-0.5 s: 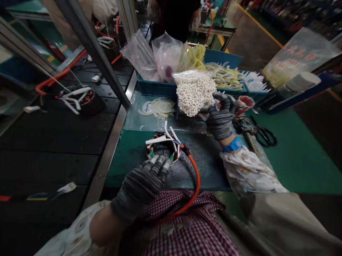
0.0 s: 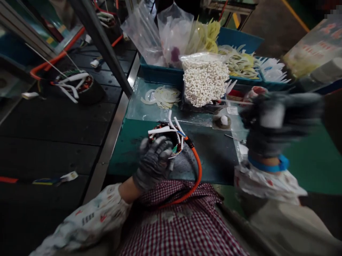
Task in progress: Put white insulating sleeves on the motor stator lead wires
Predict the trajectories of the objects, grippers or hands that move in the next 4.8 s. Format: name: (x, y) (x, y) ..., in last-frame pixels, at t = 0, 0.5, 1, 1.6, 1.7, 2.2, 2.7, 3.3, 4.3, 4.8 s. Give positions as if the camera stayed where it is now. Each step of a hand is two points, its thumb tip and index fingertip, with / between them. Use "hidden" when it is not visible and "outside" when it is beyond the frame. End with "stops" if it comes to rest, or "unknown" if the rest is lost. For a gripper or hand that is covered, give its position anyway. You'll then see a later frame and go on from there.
thin white cable tie: hidden hidden (171, 138) (173, 148) (173, 148) (175, 149) (173, 144) (185, 140) (185, 126) (184, 127)
thin white cable tie: hidden hidden hidden hidden hidden hidden hidden hidden (192, 155) (182, 168)
left hand: (171, 158)/(172, 153) (175, 156)/(172, 152) (175, 155)/(175, 150) (177, 155)/(177, 148) (177, 155)/(176, 148) (176, 157)/(178, 147) (176, 156)/(174, 153) (154, 156)/(162, 155) (167, 155)/(166, 152) (168, 157)/(167, 153)

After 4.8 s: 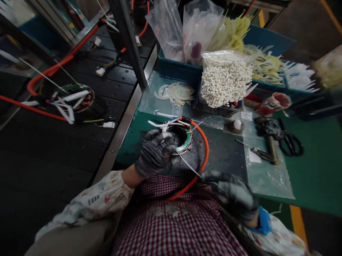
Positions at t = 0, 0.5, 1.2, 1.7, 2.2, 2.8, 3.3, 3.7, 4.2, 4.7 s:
motor stator with white sleeves and orange cable: (178, 138) (177, 138) (178, 137) (175, 138) (177, 137) (173, 135) (176, 163) (175, 162) (201, 147) (203, 142)
small white glue bottle: (237, 124) (237, 124) (237, 124) (237, 124) (236, 123) (202, 157) (193, 178) (195, 176) (214, 167) (214, 157)
thin white cable tie: (196, 127) (196, 125) (197, 128) hidden hidden hidden (206, 172) (201, 167) hidden hidden
thin white cable tie: (190, 166) (179, 147) (180, 149) (202, 121) (198, 140) (192, 164) (186, 192) (185, 191) (204, 179) (209, 170)
left hand: (176, 154)/(175, 150) (178, 153)/(175, 150) (178, 154)/(178, 149) (178, 151)/(178, 151) (170, 134)/(176, 121) (169, 128)/(172, 119) (168, 173)/(177, 151) (176, 169)/(177, 147) (209, 147)/(209, 136) (217, 127)/(209, 123)
right hand: (206, 183)/(192, 176) (179, 141)/(175, 141) (178, 160)/(175, 155) (176, 134)/(174, 136) (234, 124)/(240, 123) (201, 158)/(201, 153) (185, 178)/(180, 170) (186, 178)/(184, 169) (202, 164)/(207, 164) (207, 153)/(211, 153)

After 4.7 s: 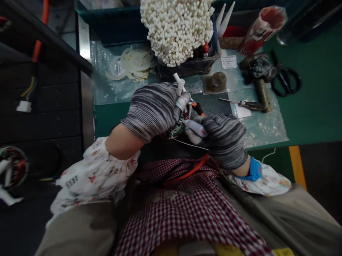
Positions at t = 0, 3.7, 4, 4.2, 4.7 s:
small white glue bottle: (196, 128) (205, 100) (201, 104) (203, 103) (205, 105)
dark crumpled rag: (260, 68) (260, 68) (257, 66) (258, 64) (226, 81)
left hand: (185, 94)/(180, 91) (207, 111)/(204, 91) (206, 112)/(201, 108) (209, 110)/(205, 109) (210, 113)/(208, 111)
right hand: (185, 128)/(191, 125) (208, 95)/(205, 91) (253, 65)/(260, 63) (258, 59)/(260, 65) (234, 81)/(235, 82)

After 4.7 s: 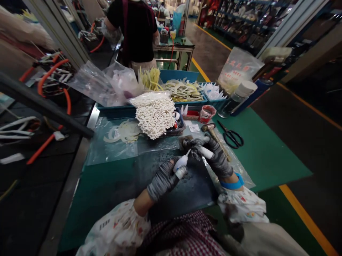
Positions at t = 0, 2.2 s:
dark crumpled rag: (191, 146) (229, 131)
left hand: (185, 168)/(185, 165) (183, 167)/(177, 160)
right hand: (195, 147)/(197, 146) (230, 130)/(226, 130)

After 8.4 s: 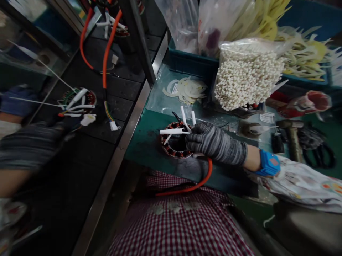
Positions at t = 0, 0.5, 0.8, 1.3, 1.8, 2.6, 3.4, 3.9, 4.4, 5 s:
motor stator with white sleeves and orange cable: (177, 140) (179, 141) (180, 140) (183, 138) (179, 139) (184, 143) (179, 142) (179, 141) (181, 141) (175, 141)
curved white insulation paper: hidden hidden hidden hidden hidden hidden (172, 90) (168, 82) (176, 154) hidden
right hand: (184, 150)/(185, 148) (184, 148)/(179, 147) (186, 148)/(183, 150) (205, 162)/(207, 152) (208, 151)/(213, 141) (212, 181)/(205, 169) (214, 156)/(204, 150) (221, 151)/(209, 149) (228, 144)/(212, 144) (174, 148)/(169, 138)

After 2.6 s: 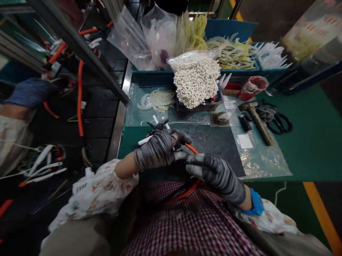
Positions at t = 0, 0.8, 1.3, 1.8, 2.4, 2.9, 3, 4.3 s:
motor stator with white sleeves and orange cable: (163, 148) (158, 148) (158, 147) (161, 147) (157, 148) (159, 148) (161, 153) (168, 162)
curved white insulation paper: hidden (146, 104) (139, 99) (161, 160) hidden hidden hidden hidden
left hand: (187, 152)/(187, 142) (147, 107)/(142, 105) (139, 105)/(137, 105) (159, 156)/(164, 154) (155, 172)/(160, 167) (160, 157)/(165, 130) (161, 163)/(164, 132) unknown
right hand: (194, 174)/(184, 165) (189, 151)/(181, 148) (193, 145)/(185, 146) (197, 138)/(187, 141) (158, 155)/(151, 148) (155, 163)/(153, 157) (158, 166)/(154, 161) (180, 164)/(176, 151)

